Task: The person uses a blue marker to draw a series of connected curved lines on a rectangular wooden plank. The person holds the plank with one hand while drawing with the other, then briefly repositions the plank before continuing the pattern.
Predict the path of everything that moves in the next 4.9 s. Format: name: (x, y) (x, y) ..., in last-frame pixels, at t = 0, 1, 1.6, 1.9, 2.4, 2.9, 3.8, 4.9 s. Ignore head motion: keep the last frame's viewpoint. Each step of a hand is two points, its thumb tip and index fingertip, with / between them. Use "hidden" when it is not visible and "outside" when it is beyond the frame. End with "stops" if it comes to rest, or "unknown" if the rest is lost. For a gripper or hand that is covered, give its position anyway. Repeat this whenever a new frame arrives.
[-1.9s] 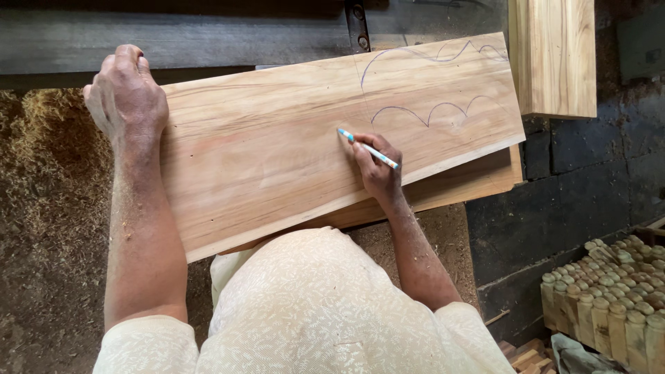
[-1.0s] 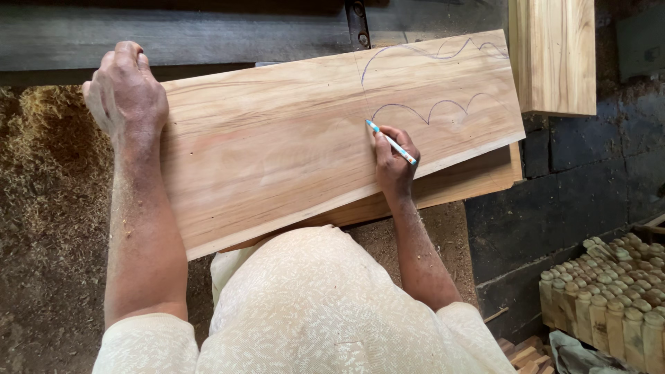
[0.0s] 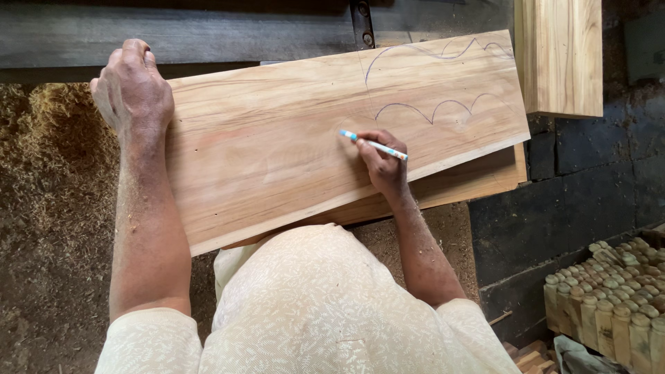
blue and white marker: (372, 144) (377, 139) (398, 145) (396, 143) (371, 143) (364, 145) (357, 153) (396, 145)
right hand: (362, 141)/(357, 136) (368, 132)/(368, 126) (387, 136)/(387, 130) (384, 135)/(384, 129) (359, 137)/(357, 130) (353, 142)/(350, 136) (346, 152)/(342, 146) (386, 135)/(387, 131)

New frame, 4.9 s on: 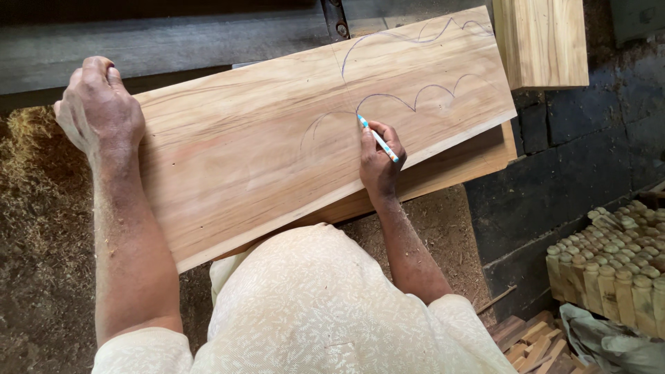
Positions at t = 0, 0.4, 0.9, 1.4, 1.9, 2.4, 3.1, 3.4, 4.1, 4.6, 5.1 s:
wooden plank with drawn curves: (327, 130) (327, 129) (329, 133) (322, 125) (325, 123) (344, 127) stops
blue and white marker: (378, 138) (375, 138) (365, 137) (339, 160) (340, 170) (349, 167) (316, 159) (299, 174) (350, 164) (331, 159) (303, 174)
left hand: (109, 76)/(113, 72) (110, 77)/(112, 72) (117, 75)/(117, 74) (100, 70)/(105, 65) (99, 73)/(114, 77) (130, 69)/(129, 68) (115, 62)/(121, 69) (115, 63)/(121, 68) (125, 64)/(128, 69) (127, 65)/(130, 74) (122, 61)/(132, 77)
right hand: (367, 129)/(367, 125) (365, 129)/(365, 124) (351, 130)/(350, 124) (329, 158)/(323, 152) (327, 168)/(326, 161) (336, 163)/(334, 154) (304, 154)/(300, 150) (285, 171)/(282, 170) (337, 160)/(335, 152) (317, 155)/(315, 146) (288, 171)/(287, 170)

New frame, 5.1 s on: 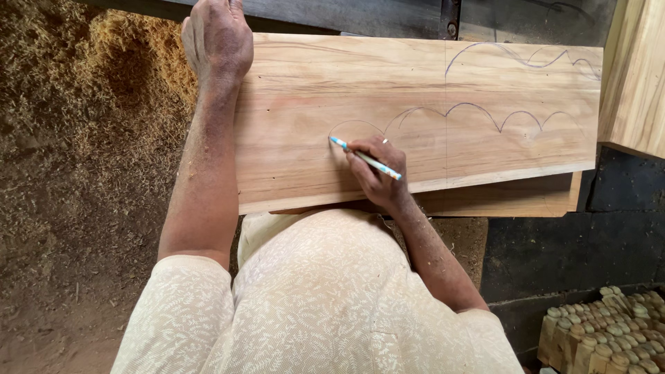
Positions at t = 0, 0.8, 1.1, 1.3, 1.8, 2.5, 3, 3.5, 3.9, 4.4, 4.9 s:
wooden plank with drawn curves: (418, 125) (404, 127) (404, 126) (404, 125) (418, 126) (378, 121) (426, 120) (433, 121) (438, 121) stops
blue and white marker: (366, 158) (386, 155) (404, 167) (406, 167) (392, 157) (365, 167) (379, 184) (383, 178) (373, 169) (344, 181) (297, 221)
left hand: outside/(235, 13) (233, 1)/(234, 0) outside/(237, 4) (236, 1)/(240, 2) (242, 2)/(242, 5) outside/(228, 1) outside/(256, 22) (266, 9)/(263, 15) (265, 0)/(269, 22) unknown
right hand: (353, 151)/(351, 149) (376, 146)/(378, 138) (394, 156)/(396, 148) (396, 156)/(398, 149) (380, 149)/(381, 140) (351, 162)/(355, 156) (362, 174)/(364, 169) (369, 166)/(369, 162) (358, 157)/(359, 151) (327, 175)/(328, 170) (287, 218)/(283, 213)

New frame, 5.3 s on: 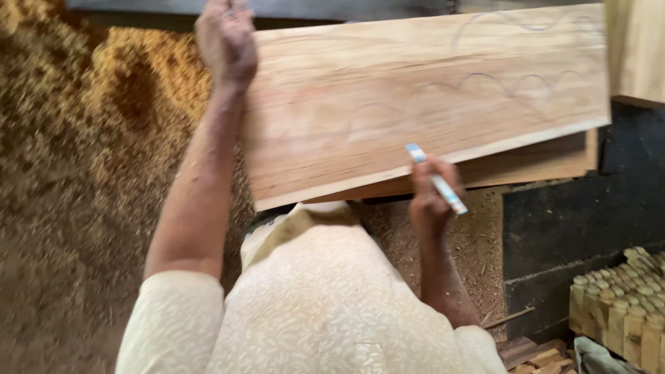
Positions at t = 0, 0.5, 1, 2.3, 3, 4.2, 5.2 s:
wooden plank with drawn curves: (426, 99) (398, 86) (411, 91) (400, 120) stops
blue and white marker: (436, 180) (562, 172) (581, 124) (494, 23) (477, 22) (432, 23) (464, 16)
left hand: (241, 5)/(235, 0) outside outside outside outside (408, 5)/(401, 3) outside
right hand: (426, 165)/(423, 162) (565, 156)/(561, 148) (569, 118)/(591, 115) (485, 19)/(498, 1) (481, 20)/(482, 9) (445, 32)/(445, 34) (463, 29)/(458, 33)

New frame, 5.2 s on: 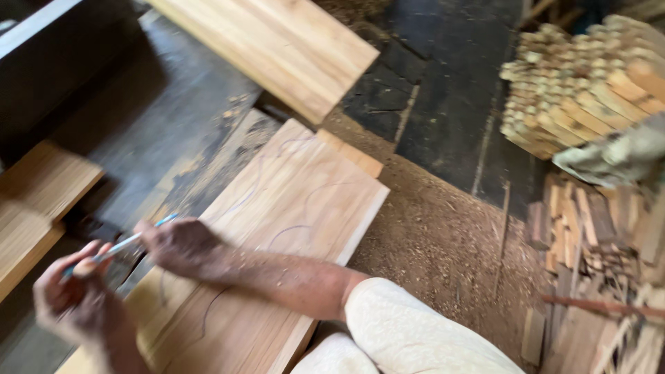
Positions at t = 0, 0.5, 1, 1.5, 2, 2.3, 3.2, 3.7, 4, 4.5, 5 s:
wooden plank with drawn curves: (223, 301) (223, 301) (223, 301) (223, 301) (223, 301) (169, 278) (154, 277) (179, 256) (172, 265) (177, 265) (180, 261)
blue and white marker: (123, 244) (123, 216) (135, 207) (121, 205) (152, 197) (246, 134) (304, 129) (260, 229) (238, 232) (230, 228) (234, 228)
left hand: (89, 258)/(83, 260) (101, 228)/(91, 223) (133, 217)/(112, 207) (120, 225)/(97, 205) (155, 204)/(112, 196) (97, 300)/(41, 304) outside outside outside outside outside
right hand: (144, 234)/(150, 233) (136, 210)/(141, 207) (144, 201)/(145, 196) (126, 198)/(144, 199) (156, 193)/(144, 182) (247, 143)/(248, 120) (291, 132)/(303, 122) (235, 229)/(225, 223) (206, 241)/(201, 239) (200, 245)/(198, 243) (205, 246)/(205, 244)

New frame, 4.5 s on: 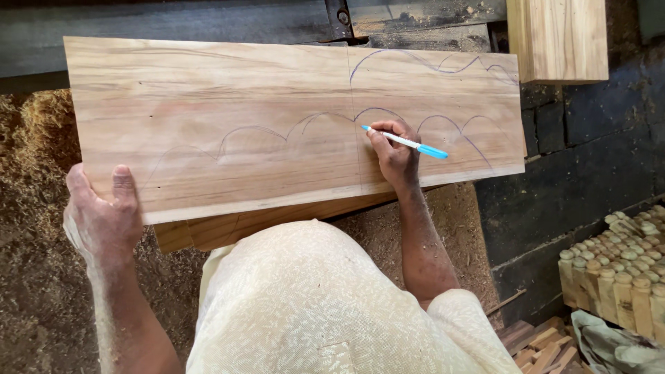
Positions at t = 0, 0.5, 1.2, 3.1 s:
wooden plank with drawn curves: (306, 123) (313, 122) (323, 133) (289, 152)
blue and white marker: (405, 142) (411, 146) (386, 121) (453, 76)
left hand: (124, 168)/(81, 167) (130, 169)/(85, 171) (342, 138)/(331, 96) (218, 127)/(171, 89)
right hand: (373, 131)/(372, 128) (378, 136)/(378, 134) (380, 115)/(379, 103) (454, 74)/(460, 53)

